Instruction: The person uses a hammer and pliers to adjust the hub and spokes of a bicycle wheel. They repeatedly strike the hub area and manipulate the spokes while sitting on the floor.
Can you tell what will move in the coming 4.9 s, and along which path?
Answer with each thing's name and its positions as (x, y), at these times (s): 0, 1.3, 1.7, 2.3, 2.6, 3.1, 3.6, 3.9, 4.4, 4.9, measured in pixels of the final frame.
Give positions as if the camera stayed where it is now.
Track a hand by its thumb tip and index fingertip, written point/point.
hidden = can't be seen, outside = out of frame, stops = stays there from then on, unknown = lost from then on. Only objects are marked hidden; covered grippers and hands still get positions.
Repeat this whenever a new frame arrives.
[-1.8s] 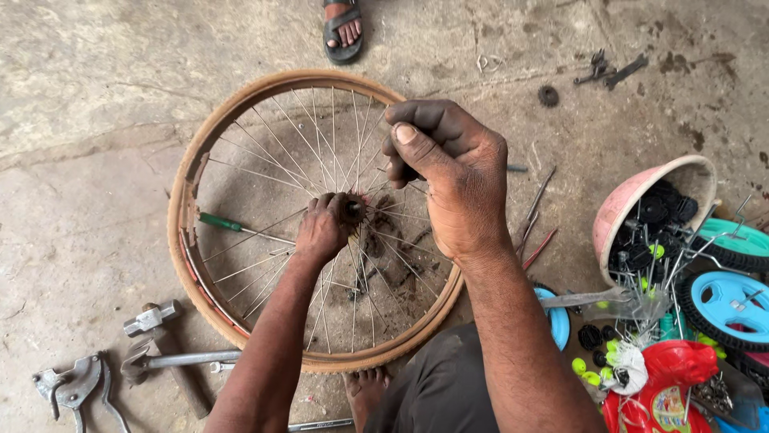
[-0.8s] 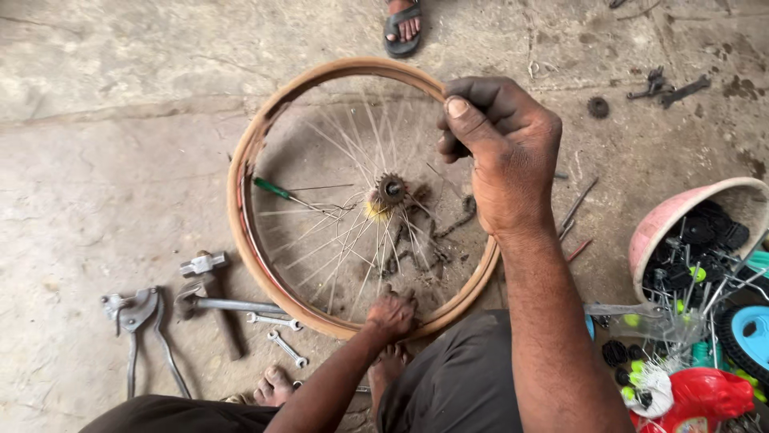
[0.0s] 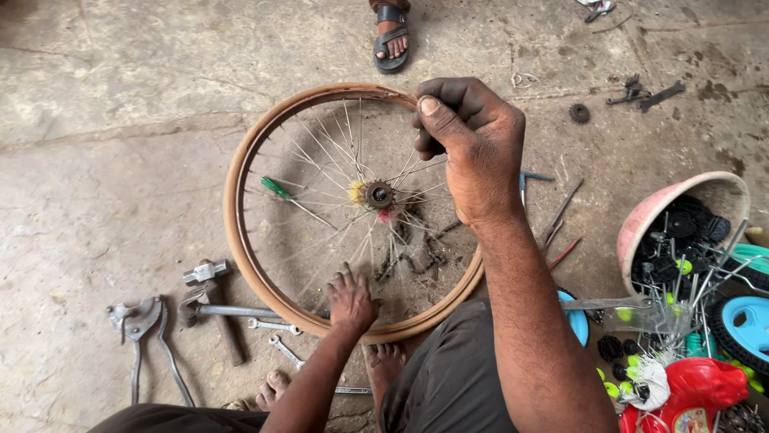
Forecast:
long steel pipe: (238, 312) (238, 312) (238, 312) (238, 312) (238, 312) (238, 312) (238, 312) (240, 313) (200, 350) (130, 402)
left hand: (374, 300)/(358, 270) (368, 186)/(355, 158) (376, 207)/(365, 178) (341, 205)/(326, 184) (337, 230)/(320, 206) (281, 244)/(269, 215) (207, 293)/(173, 288) (215, 300)/(182, 301) (129, 398)/(134, 422) (232, 335)/(217, 340)

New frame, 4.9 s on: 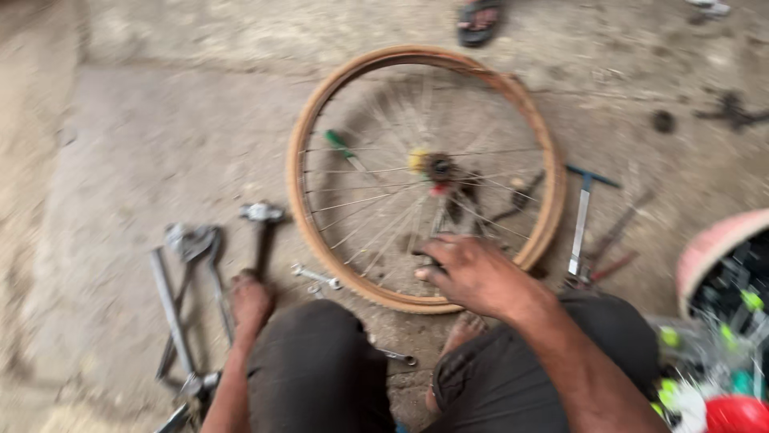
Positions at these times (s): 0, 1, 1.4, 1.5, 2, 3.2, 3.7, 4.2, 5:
hammer with wooden handle: (262, 243) outside outside outside (583, 420) (673, 327) (616, 215) (549, 165) (549, 173)
left hand: (272, 277)/(256, 279) (562, 236)/(582, 209) (612, 295)/(616, 266) (615, 295)/(618, 271) (576, 260)/(574, 245) (485, 195)/(481, 164) (534, 210)/(518, 177) (511, 191)/(494, 168) (504, 199)/(486, 174)
right hand: (419, 277)/(420, 250) outside outside outside (555, 413)/(588, 420) (606, 297)/(654, 289) (626, 225)/(604, 190) outside outside

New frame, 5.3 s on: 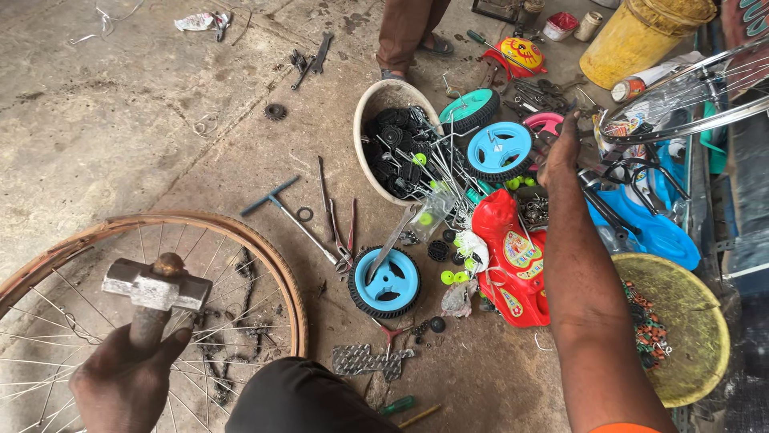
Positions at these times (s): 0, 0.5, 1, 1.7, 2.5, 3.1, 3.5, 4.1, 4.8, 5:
hammer with wooden handle: (148, 318) (207, 291) (189, 312) (112, 359) (126, 349) (132, 348) (132, 348) (134, 350) (131, 350) (118, 361)
left hand: (186, 336)/(154, 341) (222, 317)/(198, 308) (219, 324)/(192, 318) (146, 322)/(133, 316) (160, 324)/(148, 322) (168, 319)/(157, 320) (172, 316)/(160, 323) (172, 317)/(162, 326) (170, 318)/(159, 327) (157, 329)/(148, 324)
right hand: (583, 97)/(564, 112) (279, 231)/(260, 222) (196, 275)/(189, 249) (547, 137)/(532, 140) (618, 129)/(583, 137) (611, 125)/(576, 130) (611, 126)/(578, 132) (619, 119)/(584, 126) (604, 131)/(572, 137) (576, 124)/(560, 132)

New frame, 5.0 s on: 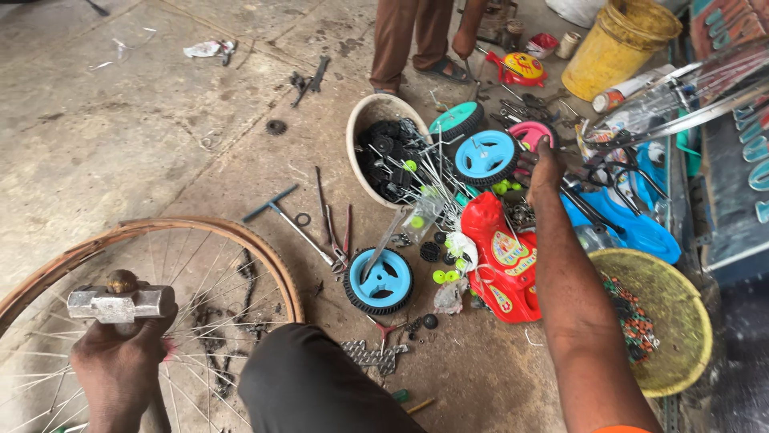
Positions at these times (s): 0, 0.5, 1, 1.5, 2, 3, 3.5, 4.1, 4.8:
hammer with wooden handle: (129, 337) (89, 378) (6, 425) (77, 395) (34, 410) (283, 236) (324, 264) (258, 292) (44, 231)
steel punch: hidden hidden hidden (111, 327) outside outside (99, 360) (120, 331) (129, 333)
left hand: (164, 308)/(156, 306) (116, 343)/(113, 343) (3, 401)/(12, 368) (53, 374)/(78, 340) outside/(18, 375) outside (109, 350)/(101, 343) (124, 329)/(124, 323) (142, 340)/(143, 335)
right hand: (547, 125)/(535, 134) (525, 36)/(523, 36) (341, 76)/(336, 58) (122, 341)/(113, 322) (87, 380)/(94, 320) (248, 250)/(259, 230) (306, 280)/(309, 273) (260, 319)/(263, 311) (54, 276)/(25, 231)

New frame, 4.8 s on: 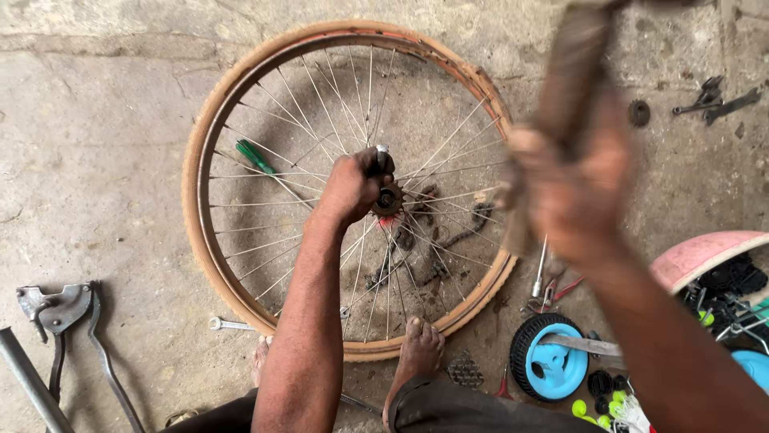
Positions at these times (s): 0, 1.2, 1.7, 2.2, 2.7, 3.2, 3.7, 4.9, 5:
hammer with wooden handle: (571, 84) (449, 179) (443, 137) (500, 89) (469, 140) (433, 146) (642, 9) (480, 68) (470, 99)
left hand: (384, 178)/(387, 174) (388, 165)/(383, 156) (387, 178)/(393, 173) (387, 172)/(386, 169) (382, 166)/(382, 159) (386, 177)/(387, 169) (384, 177)/(382, 167) (388, 176)/(389, 177) (387, 177)/(385, 181)
right hand: (505, 135)/(546, 52) (447, 218)/(451, 168) (423, 165)/(435, 99) (446, 156)/(463, 80) (466, 191)/(477, 120) (428, 174)/(435, 133) (468, 114)/(480, 40) (482, 145)/(493, 99) (597, 81)/outside

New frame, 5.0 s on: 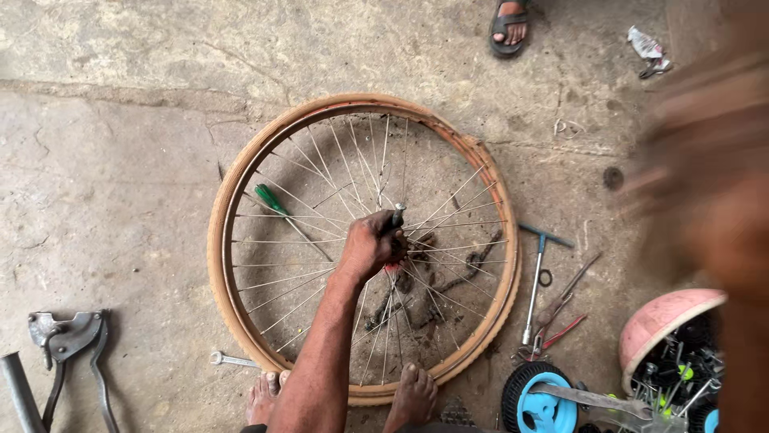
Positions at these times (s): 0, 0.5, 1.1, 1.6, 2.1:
hammer with wooden handle: (478, 172) (441, 254) (503, 208) (521, 143) (479, 200)
steel punch: (396, 216) (353, 203) (391, 215) (393, 216) (374, 209)
left hand: (396, 229)/(394, 232) (374, 216)/(369, 210) (391, 226)/(392, 219) (396, 226)/(395, 216) (380, 221)/(380, 212)
right hand: (584, 176)/(604, 109) (450, 296)/(454, 247) (499, 256)/(507, 194) (518, 198)/(527, 157) (469, 244)/(477, 221)

